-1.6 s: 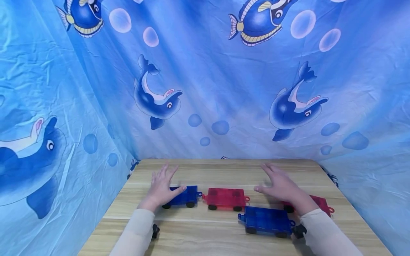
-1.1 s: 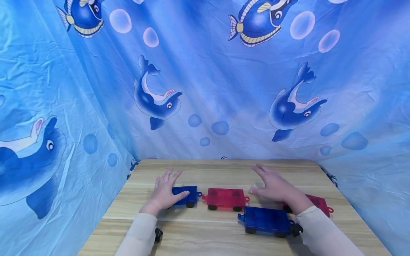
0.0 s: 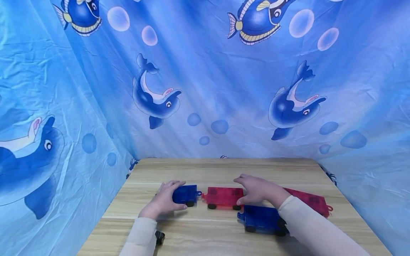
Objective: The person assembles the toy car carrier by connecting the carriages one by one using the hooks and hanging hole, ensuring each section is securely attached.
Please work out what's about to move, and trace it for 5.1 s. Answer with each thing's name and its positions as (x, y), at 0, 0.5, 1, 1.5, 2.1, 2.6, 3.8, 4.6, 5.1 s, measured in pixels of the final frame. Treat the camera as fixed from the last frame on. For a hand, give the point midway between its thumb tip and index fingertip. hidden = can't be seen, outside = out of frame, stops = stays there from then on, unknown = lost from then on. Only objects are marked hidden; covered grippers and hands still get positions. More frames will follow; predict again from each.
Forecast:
red toy carriage: (226, 197) (225, 196) (225, 196) (222, 196) (220, 196) (219, 196) (221, 194) (222, 195) (212, 196)
right hand: (232, 194) (230, 198) (231, 199) (228, 200) (226, 204) (225, 203) (227, 201) (227, 199) (232, 194)

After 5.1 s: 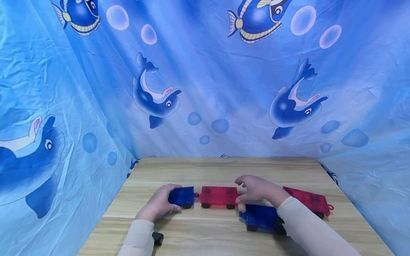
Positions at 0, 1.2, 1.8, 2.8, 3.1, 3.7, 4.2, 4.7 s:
blue toy carriage: hidden (166, 200) (161, 200) (162, 201) (156, 200) stops
red toy carriage: (219, 196) (219, 196) (219, 196) (219, 196) (219, 196) (219, 196) (206, 197) (205, 197)
blue toy carriage: (267, 218) (267, 218) (268, 218) (269, 216) (268, 214) (263, 211) (259, 208) (257, 205)
right hand: (233, 194) (258, 210) (262, 217) (262, 218) (261, 215) (255, 212) (251, 209) (249, 206)

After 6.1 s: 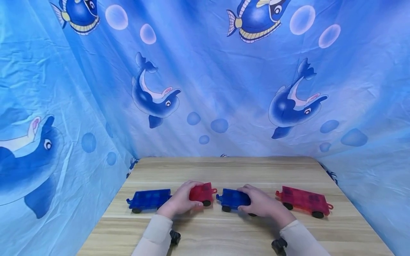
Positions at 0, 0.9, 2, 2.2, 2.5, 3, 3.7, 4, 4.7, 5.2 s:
red toy carriage: (195, 193) (193, 195) (192, 197) (192, 198) (192, 198) (191, 197) (190, 197) (189, 198) stops
blue toy carriage: (242, 200) (237, 200) (237, 200) (237, 200) (237, 200) (236, 200) (230, 199) stops
left hand: (199, 196) (197, 197) (198, 200) (197, 200) (197, 200) (196, 200) (194, 200) (193, 200) stops
right hand: (234, 201) (229, 200) (229, 199) (229, 199) (229, 199) (230, 199) (257, 194) (272, 192) (291, 197) (289, 200)

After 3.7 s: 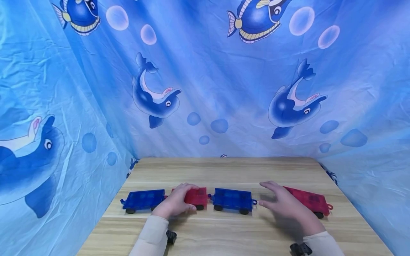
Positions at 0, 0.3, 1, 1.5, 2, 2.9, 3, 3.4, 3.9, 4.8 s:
red toy carriage: (306, 200) (306, 200) (303, 200) (302, 201) (298, 201) (290, 202) (289, 202) (288, 202) (286, 203) (283, 204)
left hand: (194, 200) (193, 200) (190, 200) (191, 199) (195, 192) (225, 194) (226, 195) (229, 199) stops
right hand: (257, 194) (272, 192) (290, 197) (289, 200) (285, 202) (277, 203) (276, 203) (274, 204) (273, 204) (269, 205)

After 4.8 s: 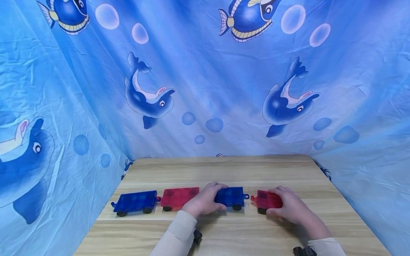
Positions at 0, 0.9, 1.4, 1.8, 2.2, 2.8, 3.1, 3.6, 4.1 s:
red toy carriage: (180, 198) (180, 198) (180, 198) (180, 198) (180, 198) (180, 198) (180, 198) (180, 198) (192, 199)
blue toy carriage: (225, 196) (227, 197) (227, 197) (227, 197) (228, 199) (228, 200) (228, 200) (235, 200) (235, 200)
left hand: (225, 199) (227, 199) (227, 200) (227, 200) (227, 202) (227, 203) (225, 202) (209, 198) (190, 200)

